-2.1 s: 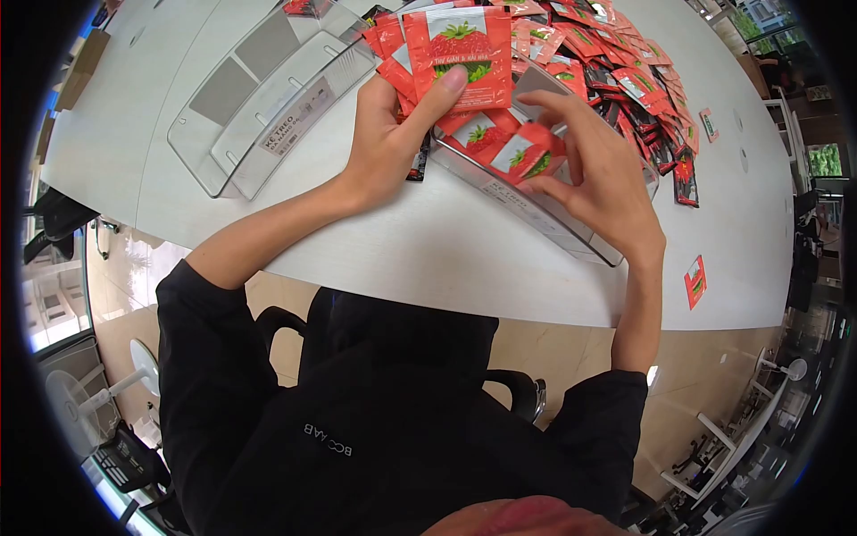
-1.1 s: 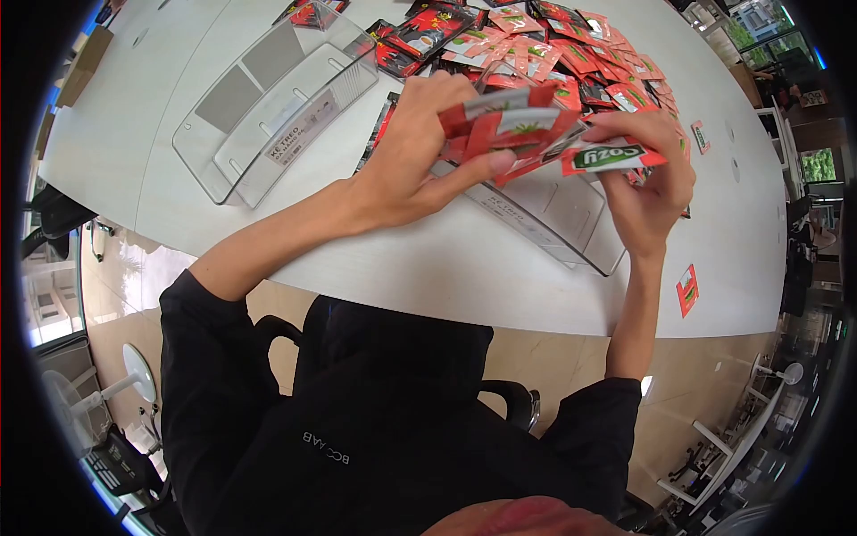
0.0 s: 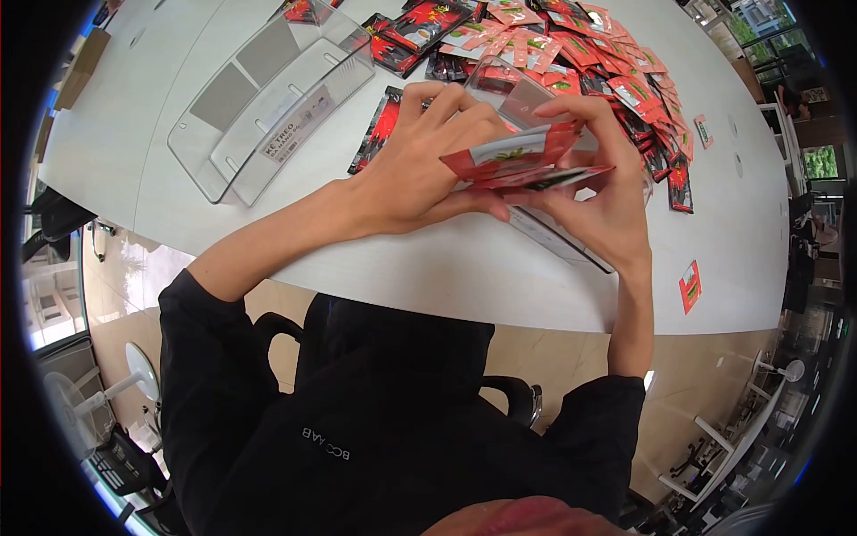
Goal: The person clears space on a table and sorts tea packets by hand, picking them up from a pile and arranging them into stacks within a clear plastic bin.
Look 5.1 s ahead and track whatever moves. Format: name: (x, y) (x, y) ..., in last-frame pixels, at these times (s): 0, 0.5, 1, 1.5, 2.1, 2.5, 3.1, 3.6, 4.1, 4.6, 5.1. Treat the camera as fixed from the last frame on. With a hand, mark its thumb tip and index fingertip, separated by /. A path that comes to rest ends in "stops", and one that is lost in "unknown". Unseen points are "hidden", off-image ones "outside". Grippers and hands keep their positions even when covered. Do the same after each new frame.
stack of red Cozy tea packets: (520, 158) (519, 168) (428, 320) (470, 193) (451, 209) (442, 221) (420, 196) (390, 116) (412, 203) (423, 132) (429, 154)
red Cozy tea packet: hidden hidden (492, 130) (492, 130) (492, 130) (492, 130) (502, 136) (555, 90) (555, 130) (551, 82) (577, 109)
left hand: (503, 212)/(512, 143) (498, 204)/(509, 145) (427, 260)/(423, 263) (444, 223)/(454, 181) (438, 226)/(459, 186) (437, 232)/(453, 188) (445, 216)/(436, 178) (432, 155)/(423, 128) (427, 184)/(426, 146) (446, 188)/(438, 137) (441, 193)/(439, 136)
right hand: (514, 187)/(543, 115) (514, 203)/(532, 153) (485, 296)/(463, 293) (458, 234)/(474, 146) (467, 241)/(461, 199) (478, 241)/(453, 191) (533, 188)/(532, 133) (580, 125)/(573, 108) (523, 168)/(552, 131) (541, 111)/(563, 96) (575, 126)/(606, 109)

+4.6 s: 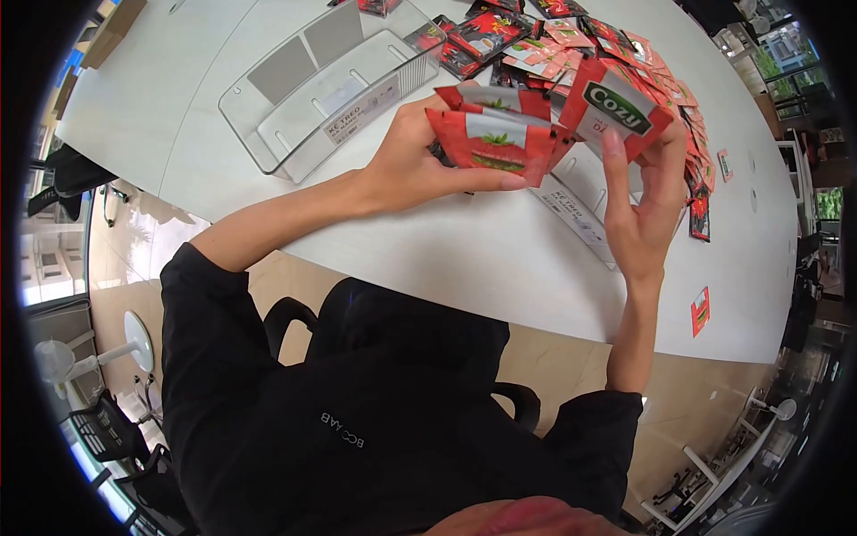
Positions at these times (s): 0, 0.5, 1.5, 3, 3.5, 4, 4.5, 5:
stack of red Cozy tea packets: (495, 137) (499, 158) (504, 204) (503, 237) (513, 196) (483, 205) (488, 227) (482, 242)
red Cozy tea packet: (613, 110) (633, 137) (533, 226) hidden hidden hidden hidden hidden
left hand: (512, 192)/(508, 143) (504, 196)/(513, 143) (499, 223)/(528, 181) (483, 249)/(521, 166) (474, 254)/(525, 152) (469, 246)/(524, 190) (476, 259)/(528, 187) (460, 273)/(525, 182)
right hand: (605, 135)/(624, 124) (632, 152)/(657, 140) (548, 264)/(562, 180) (503, 275)/(509, 203) (502, 233)/(531, 145) (487, 264)/(492, 185) (510, 227)/(489, 218) (499, 254)/(490, 225)

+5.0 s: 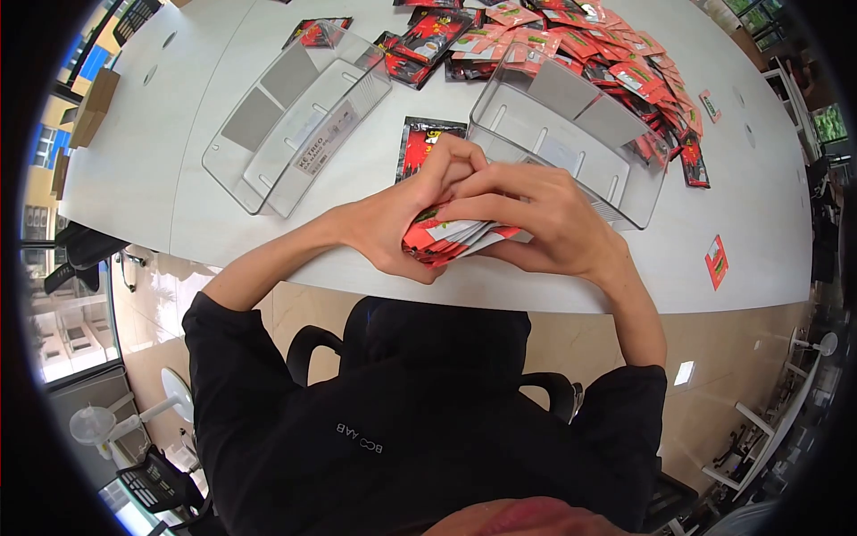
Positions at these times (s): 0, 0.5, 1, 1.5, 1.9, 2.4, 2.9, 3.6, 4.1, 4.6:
stack of red Cozy tea packets: (453, 236) (562, 199) (510, 237) (517, 233) (510, 232) (506, 223) (542, 236) (535, 92) (536, 115) (530, 108)
left hand: (442, 270)/(483, 169) (478, 270)/(468, 124) (472, 249)/(469, 192) (467, 247)/(459, 186) (481, 253)/(489, 200) (482, 257)/(486, 197) (483, 241)/(510, 186) (510, 139)/(484, 71) (502, 142)/(482, 84) (502, 141)/(483, 86)
right hand: (473, 244)/(450, 218) (562, 204)/(593, 176) (513, 249)/(529, 219) (508, 253)/(517, 210) (510, 256)/(544, 186) (500, 250)/(539, 183) (534, 262)/(581, 184) (557, 105)/(568, 73) (551, 147)/(557, 74) (554, 132)/(567, 85)

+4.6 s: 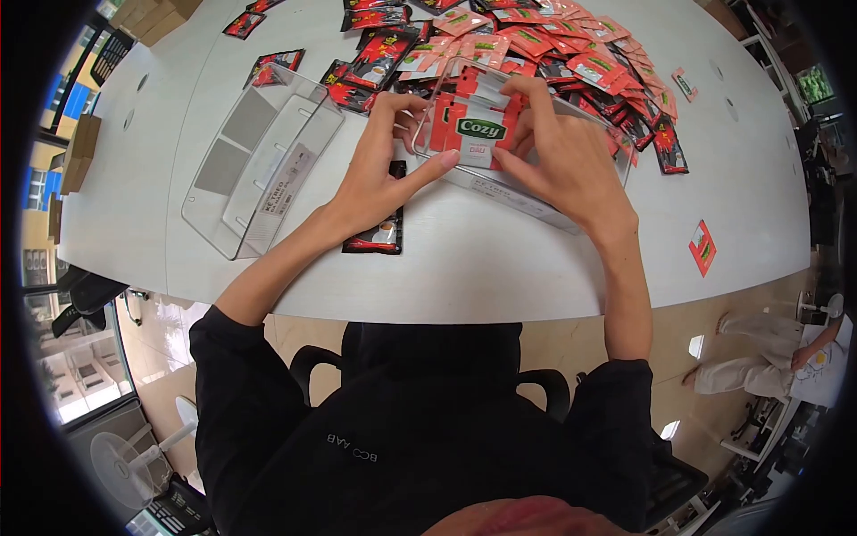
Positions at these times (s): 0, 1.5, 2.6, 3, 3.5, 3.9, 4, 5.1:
stack of red Cozy tea packets: (475, 123) (475, 111) (486, 105) (488, 103) (487, 103) (486, 102) (488, 103) (480, 106)
right hand: (503, 144)/(510, 94) (490, 174)/(483, 172) (485, 163)/(482, 158) (488, 164)/(483, 155) (487, 160)/(481, 157) (483, 164)/(476, 157) (485, 165)/(479, 159) (486, 158)/(477, 139)

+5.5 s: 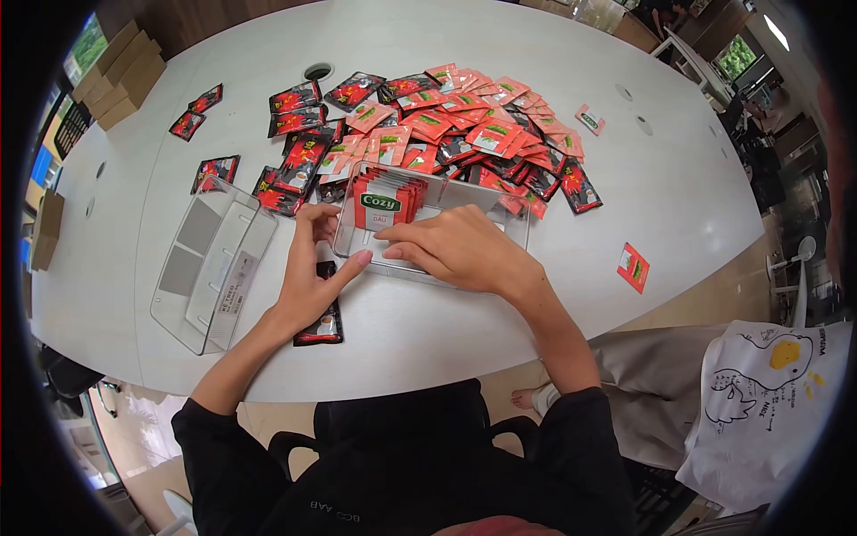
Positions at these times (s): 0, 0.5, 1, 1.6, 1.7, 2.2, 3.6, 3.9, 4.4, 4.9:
handful of red Cozy tea packets: (495, 137) (495, 137) (496, 137) (547, 123) (541, 123) (527, 130) (373, 215) (371, 206) (368, 201) (364, 211)
right hand: (391, 253)/(387, 240) (416, 235)/(414, 236) (525, 159)/(509, 129) (556, 127)/(559, 119) (551, 127)/(553, 119) (543, 129)/(540, 123) (387, 232)/(397, 175) (409, 217)/(421, 163) (409, 218)/(420, 164) (408, 239)/(413, 189)

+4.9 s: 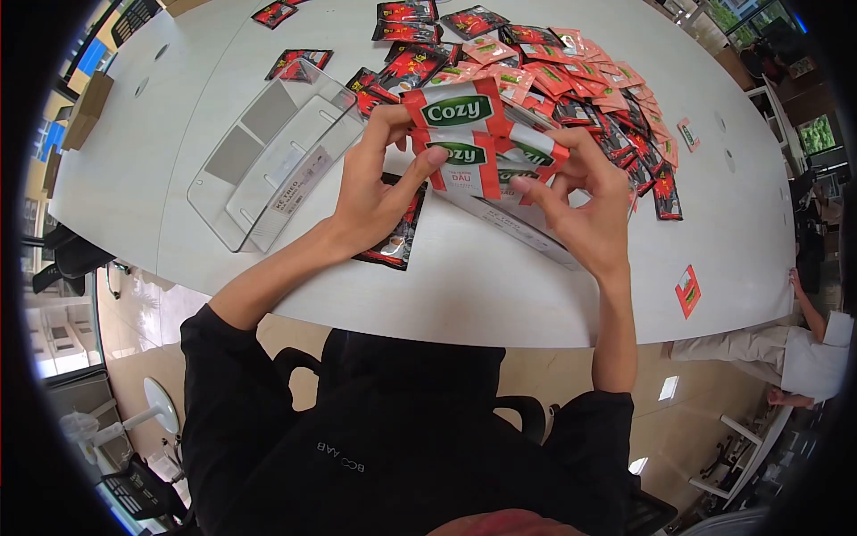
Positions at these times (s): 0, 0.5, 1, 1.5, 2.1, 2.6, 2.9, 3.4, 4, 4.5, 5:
handful of red Cozy tea packets: (479, 141) (495, 151) (494, 162) (483, 168) (497, 166) (502, 162) (505, 168) (506, 172) (499, 151) (482, 171) (489, 159)
red Cozy tea packet: hidden hidden (496, 195) (496, 195) (496, 195) (496, 195) (496, 195) (496, 195) (487, 179) (512, 141) (486, 185)
left hand: (440, 151)/(423, 118) (444, 154)/(429, 130) (463, 189)/(447, 134) (463, 181)/(455, 135) (460, 161)/(466, 132) (460, 174)/(465, 152) (468, 184)/(470, 159) (469, 189)/(462, 141) (472, 187)/(467, 157) (468, 182)/(457, 144) (463, 177)/(452, 140)
right hand: (520, 184)/(542, 135) (544, 157)/(572, 102) (519, 183)/(519, 134) (491, 200)/(505, 146) (510, 178)/(530, 137) (514, 202)/(531, 149) (507, 207)/(522, 164) (512, 207)/(519, 168) (518, 182)/(516, 142) (550, 156)/(551, 128) (508, 194)/(524, 178)

